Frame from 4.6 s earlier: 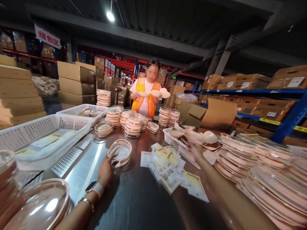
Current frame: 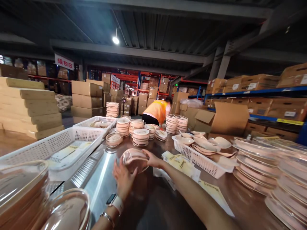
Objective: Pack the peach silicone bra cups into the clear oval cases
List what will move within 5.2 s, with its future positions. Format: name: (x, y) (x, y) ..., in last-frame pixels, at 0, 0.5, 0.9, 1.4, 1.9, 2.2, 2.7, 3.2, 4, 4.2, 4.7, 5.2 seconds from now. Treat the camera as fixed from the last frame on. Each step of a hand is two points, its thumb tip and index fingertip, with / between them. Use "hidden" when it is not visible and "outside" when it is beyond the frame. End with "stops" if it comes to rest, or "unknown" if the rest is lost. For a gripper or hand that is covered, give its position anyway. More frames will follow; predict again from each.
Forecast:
clear oval case: (134, 161) (165, 175) (159, 178) (152, 182) (156, 185) (161, 188) (158, 182) (163, 189) (159, 179) (161, 186) (166, 209) (163, 207)
yellow and white label card: (217, 196) (217, 196) (217, 196) (217, 196) (202, 180) (195, 172) (205, 177) (205, 177) hidden hidden hidden hidden
left hand: (134, 168)/(123, 157) (157, 181)/(141, 161) unknown
right hand: (142, 167)/(141, 150) (166, 193)/(160, 200) unknown

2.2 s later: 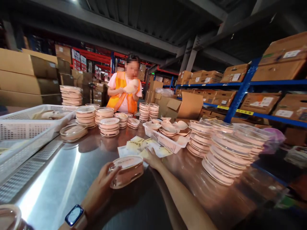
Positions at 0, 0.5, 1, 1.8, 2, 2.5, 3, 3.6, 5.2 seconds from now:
clear oval case: (127, 171) (125, 166) (129, 172) (124, 164) (126, 170) (128, 189) (126, 188) (120, 174) (108, 162)
left hand: (107, 180)/(120, 167) (111, 174)/(114, 161) (112, 181)/(121, 167) unknown
right hand: (142, 160)/(146, 149) (146, 161)/(141, 156) (159, 159)/(158, 157) (147, 160)/(140, 163) (139, 170)/(143, 176) (146, 166)/(140, 164) (144, 167)/(141, 172) (140, 171)/(141, 175) (170, 122)/(169, 127)

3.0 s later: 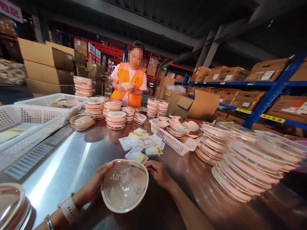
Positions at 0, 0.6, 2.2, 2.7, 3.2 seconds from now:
clear oval case: (125, 185) (120, 169) (108, 155) (113, 216) (108, 203)
peach silicone bra cup: hidden hidden (177, 118) (182, 124) (182, 124)
left hand: (116, 160)/(124, 162) (109, 154)/(115, 156) (96, 153)/(103, 149) (120, 173)/(124, 175) (115, 163)/(116, 169)
right hand: (146, 167)/(142, 171) (141, 170)/(142, 173) (180, 121)/(178, 127) (128, 182)/(123, 180) (139, 209)/(142, 211)

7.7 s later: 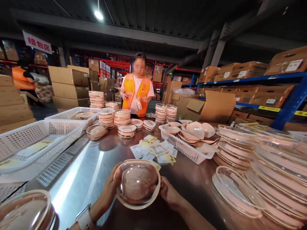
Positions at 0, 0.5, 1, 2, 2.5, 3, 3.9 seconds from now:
clear oval case: (138, 183) (142, 187) (105, 153) (99, 152) stops
peach silicone bra cup: (138, 182) (142, 188) (157, 162) (142, 174) (144, 175) (143, 173) (121, 159)
left hand: (121, 165)/(129, 162) (121, 175)/(128, 166) (95, 152)/(91, 150) (134, 185)/(132, 169) (136, 190)/(135, 172) (134, 180)/(129, 165) (125, 169)/(116, 175)

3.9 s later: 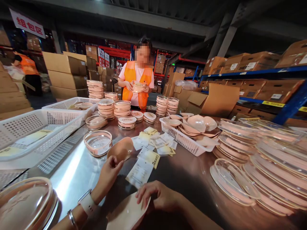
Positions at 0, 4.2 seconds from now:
left hand: (125, 160)/(116, 165) (133, 181)/(132, 190)
right hand: (144, 212)/(143, 212) outside

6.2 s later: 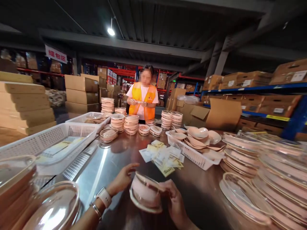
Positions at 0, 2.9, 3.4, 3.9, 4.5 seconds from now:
clear oval case: (146, 192) (156, 186) (155, 187) (144, 177) (127, 157)
pair of peach silicone bra cups: (145, 192) (155, 189) (155, 189) (159, 184) (162, 191)
left hand: (137, 177)/(141, 166) (140, 172)/(144, 171) (141, 171)/(143, 176) (132, 161)/(135, 164) (151, 183)/(151, 179)

